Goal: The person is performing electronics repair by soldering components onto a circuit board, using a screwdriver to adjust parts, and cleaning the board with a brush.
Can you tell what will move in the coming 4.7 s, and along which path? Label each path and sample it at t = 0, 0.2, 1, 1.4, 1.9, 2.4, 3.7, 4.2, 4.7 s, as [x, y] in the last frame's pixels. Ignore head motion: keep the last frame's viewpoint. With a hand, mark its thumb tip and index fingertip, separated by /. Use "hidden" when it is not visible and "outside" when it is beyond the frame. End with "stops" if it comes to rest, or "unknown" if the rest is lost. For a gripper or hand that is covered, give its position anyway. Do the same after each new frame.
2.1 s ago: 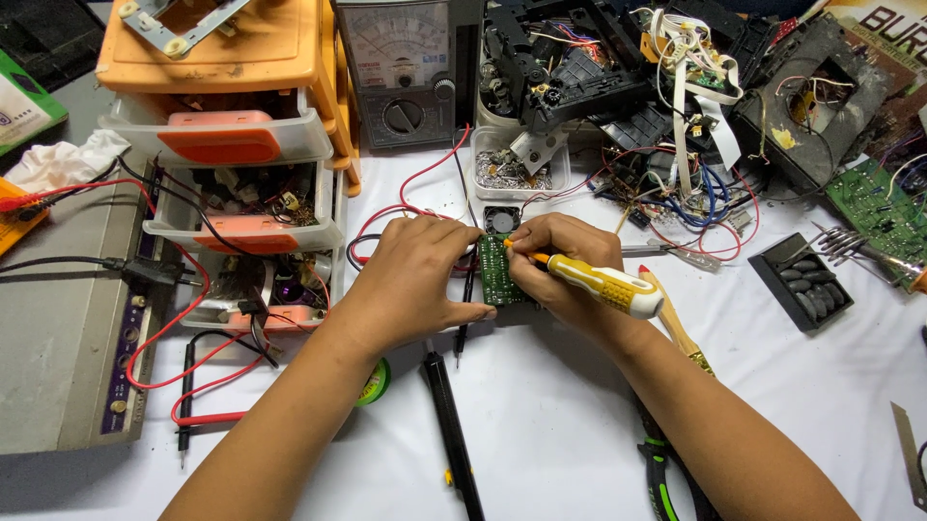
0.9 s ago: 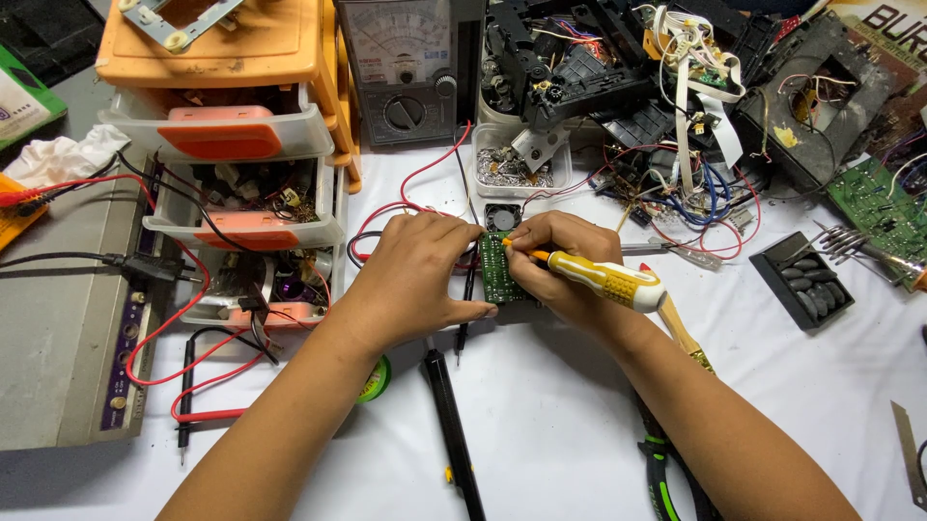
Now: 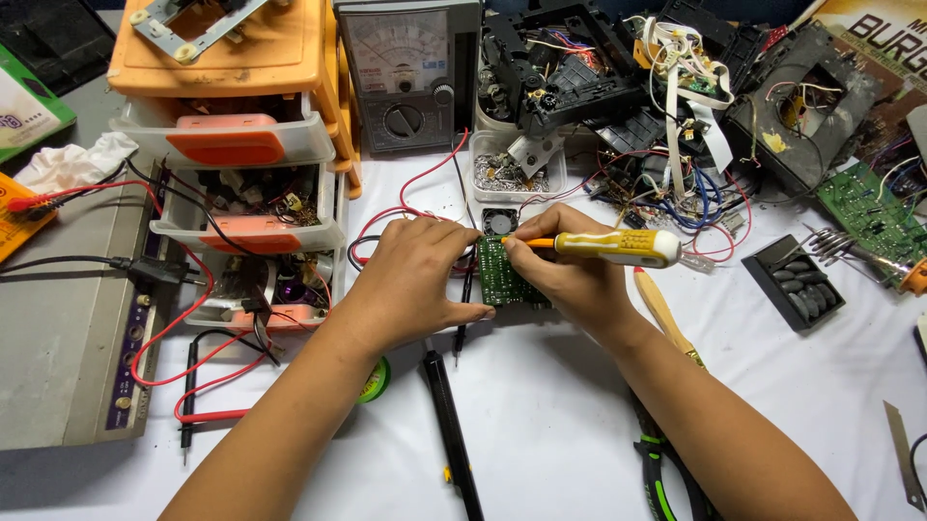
right hand: [512, 243]/[523, 238] [509, 245]/[520, 240] [504, 249]/[511, 245] stops

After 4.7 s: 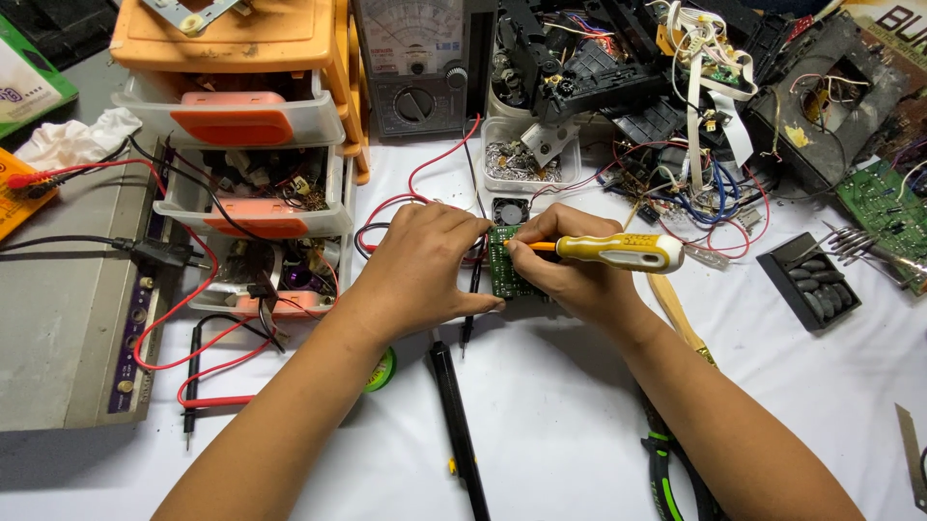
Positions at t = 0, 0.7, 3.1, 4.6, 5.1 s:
yellow and white screwdriver with orange shaft: [581, 247] [693, 211] [581, 249] stops
right hand: [514, 245]/[520, 240] [599, 183]/[619, 179] [510, 252]/[521, 246] [521, 244]/[530, 240] [518, 244]/[529, 241]

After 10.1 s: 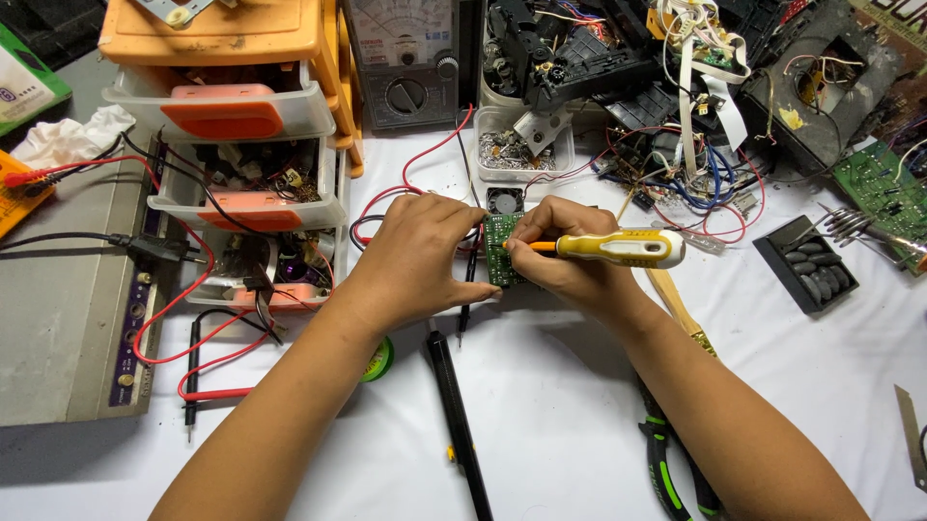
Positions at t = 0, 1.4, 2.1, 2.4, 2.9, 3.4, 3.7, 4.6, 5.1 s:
yellow and white screwdriver with orange shaft: [581, 247] [580, 249] [579, 250] [584, 247] [580, 248] [580, 249] [580, 249] [592, 230] [751, 236]
right hand: [511, 245]/[524, 244] [509, 248]/[521, 247] [510, 249]/[519, 248] [511, 245]/[522, 245] [507, 245]/[519, 244] [507, 244]/[518, 244] [507, 246]/[518, 245] [523, 222]/[530, 232] [677, 223]/[714, 171]

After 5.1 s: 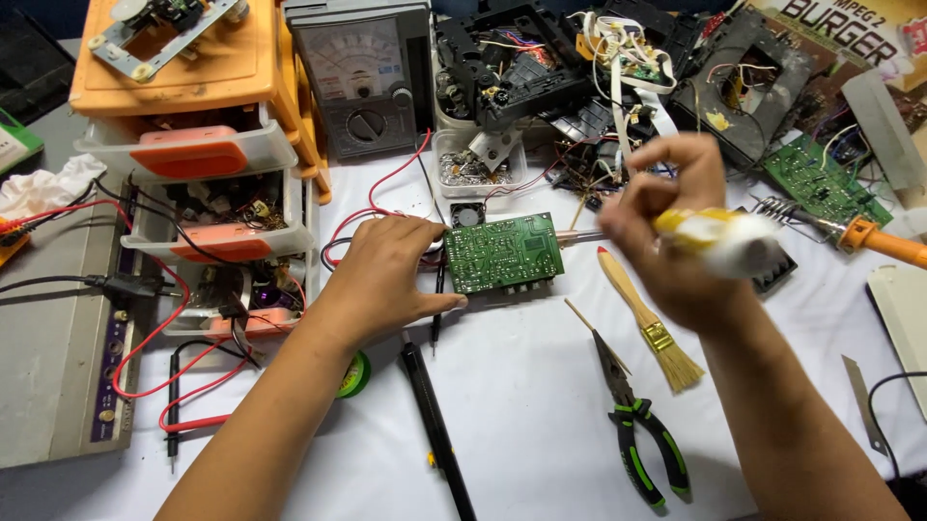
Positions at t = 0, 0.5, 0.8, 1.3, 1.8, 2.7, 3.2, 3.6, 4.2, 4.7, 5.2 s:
yellow and white screwdriver with orange shaft: [678, 227] [523, 410] stops
wooden paintbrush with red tip: [646, 318] [646, 318] [646, 318] [647, 315] [710, 279] [497, 255] [499, 217] [495, 211] [517, 215] [486, 243] [488, 239]
right hand: [606, 221]/[634, 173] [516, 424]/[517, 412] [517, 440]/[511, 437] [636, 333]/[646, 310] [686, 304]/[696, 295] [478, 262]/[475, 251] [478, 226]/[477, 220] [475, 216]/[475, 211] [485, 234]/[481, 225] [472, 250]/[464, 243] [469, 245]/[472, 241]

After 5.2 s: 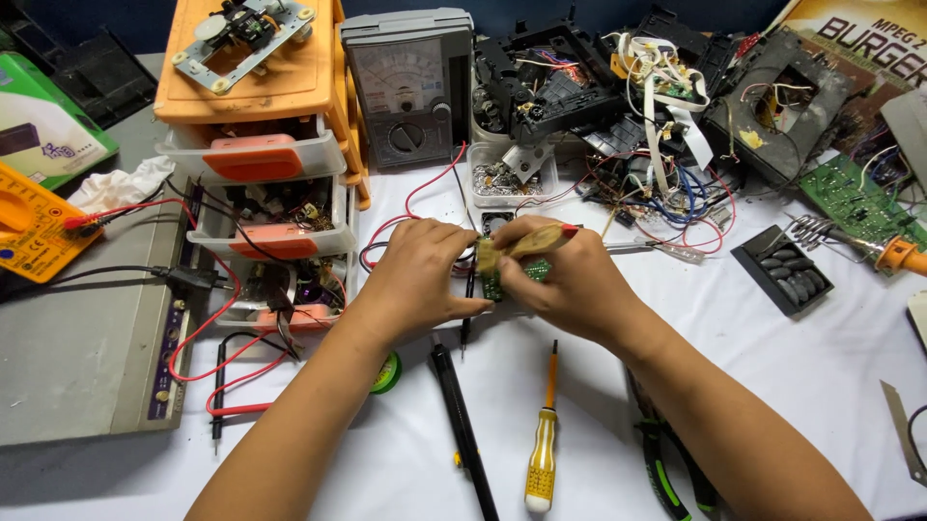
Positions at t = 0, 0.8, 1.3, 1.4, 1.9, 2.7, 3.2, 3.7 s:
wooden paintbrush with red tip: [524, 245] [544, 219] [566, 217] [527, 256] [553, 250] [706, 227] [684, 334] [688, 359]
left hand: [483, 306]/[476, 239] [486, 307]/[477, 238] [485, 306]/[476, 239] [485, 306]/[476, 238] [484, 307]/[477, 239] [482, 306]/[474, 239] [506, 301]/[502, 199] [473, 372]/[479, 310]
right hand: [502, 251]/[506, 248] [521, 237]/[520, 235] [538, 233]/[539, 232] [512, 259]/[511, 259] [527, 256]/[523, 246] [659, 233]/[655, 230] [669, 343]/[682, 316] [551, 316]/[519, 217]

